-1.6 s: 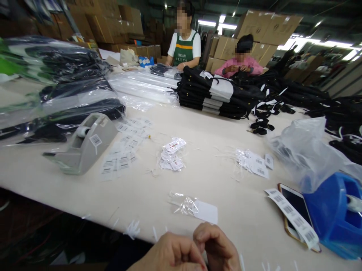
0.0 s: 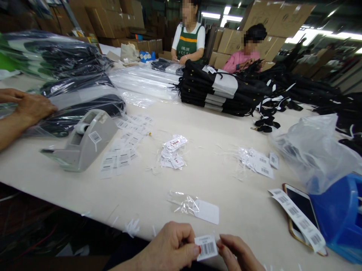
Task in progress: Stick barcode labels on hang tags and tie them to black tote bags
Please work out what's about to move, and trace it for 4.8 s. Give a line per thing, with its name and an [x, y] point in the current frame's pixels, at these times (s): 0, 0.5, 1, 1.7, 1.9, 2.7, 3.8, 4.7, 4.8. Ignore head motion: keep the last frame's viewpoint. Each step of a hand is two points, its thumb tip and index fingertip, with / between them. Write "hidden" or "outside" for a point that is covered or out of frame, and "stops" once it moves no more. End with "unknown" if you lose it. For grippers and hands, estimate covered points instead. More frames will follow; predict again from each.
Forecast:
white hang tag with string: [206, 212] [206, 212] [205, 208] [206, 208] [204, 207] [205, 209] [190, 204] [185, 215] [184, 217]
single barcode label: [206, 247] [212, 217] [207, 212] [207, 213] [206, 214] [204, 214] [192, 204] [188, 214] [186, 215]
left hand: [203, 249]/[194, 256] [197, 221]/[198, 228] [197, 217]/[195, 223] [198, 219]/[201, 217] [198, 220]/[202, 217] [193, 217]/[201, 217] [181, 202]/[184, 195] [187, 208]/[184, 205] [189, 209]/[185, 205]

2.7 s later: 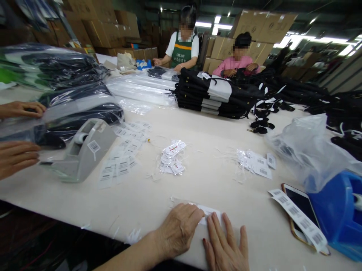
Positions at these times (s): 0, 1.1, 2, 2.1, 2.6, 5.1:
white hang tag with string: [207, 214] [192, 209] [187, 221] [186, 223] [198, 228] hidden
single barcode label: [206, 218] [193, 209] [190, 220] [188, 221] hidden hidden
left hand: [195, 223]/[203, 222] [183, 208]/[185, 201] [189, 213]/[185, 211] [191, 215]/[187, 211] [200, 218]/[194, 208] [168, 147]/[167, 148]
right hand: [205, 237]/[205, 217] [196, 222]/[203, 203] [199, 217]/[199, 212] [199, 218]/[197, 214] [201, 222]/[201, 212] unknown

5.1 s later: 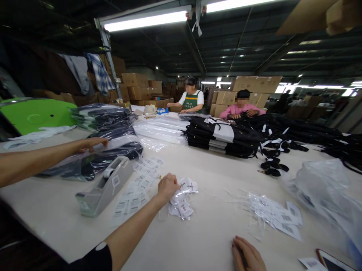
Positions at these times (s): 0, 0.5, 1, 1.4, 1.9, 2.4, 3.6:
white hang tag with string: hidden [219, 252] outside outside outside outside outside
left hand: [177, 186]/[176, 186] [205, 263]/outside outside outside outside outside outside

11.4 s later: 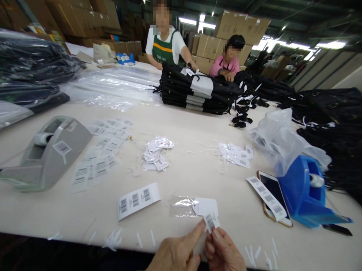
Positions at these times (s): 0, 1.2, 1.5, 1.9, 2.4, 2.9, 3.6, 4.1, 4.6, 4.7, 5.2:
white hang tag with string: [205, 206] [205, 206] [204, 206] [206, 206] [203, 203] [205, 207] [194, 207] [187, 207] [184, 208] [183, 207] [183, 201]
single barcode label: [211, 222] [207, 208] [207, 208] [208, 209] [208, 208] [208, 207] [197, 208] [190, 208] [188, 209] [188, 207] hidden
left hand: [192, 257]/[202, 221] [198, 223]/[205, 215] [195, 223]/[203, 216] [196, 222]/[205, 215] [196, 221]/[206, 207] [186, 210]/[195, 196] [180, 202]/[181, 200] [179, 202]/[182, 201] [150, 224]/[153, 223] [151, 221]/[153, 225] [163, 205]/[160, 212]
right hand: [218, 228]/[214, 231] [212, 205]/[216, 214] [212, 208]/[214, 215] [213, 210]/[213, 209] [205, 225]/[200, 206] [211, 222]/[214, 204] [204, 219]/[206, 203] [196, 220]/[198, 202] [184, 212]/[184, 196] [181, 212]/[181, 198] [185, 209]/[181, 201]

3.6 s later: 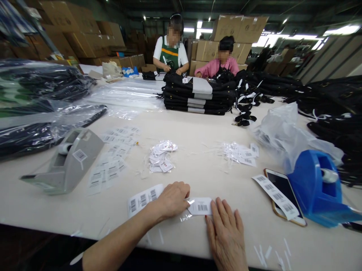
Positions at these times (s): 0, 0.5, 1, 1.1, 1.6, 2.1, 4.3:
white hang tag with string: [200, 206] [194, 207] [190, 208] [189, 207] [189, 201] [199, 208] [189, 192]
single barcode label: [203, 207] [196, 207] [194, 208] [194, 207] hidden hidden hidden
left hand: [186, 201]/[187, 200] [184, 201]/[188, 201] [158, 223]/[160, 221] [159, 220]/[161, 223] [168, 202]/[166, 209] [164, 180]/[163, 188] [184, 190]/[184, 194]
right hand: [210, 218]/[212, 202] [202, 218]/[204, 202] [190, 211]/[190, 195] [187, 211]/[186, 198] [190, 208]/[187, 201] [197, 212]/[199, 213] [208, 189]/[203, 187]

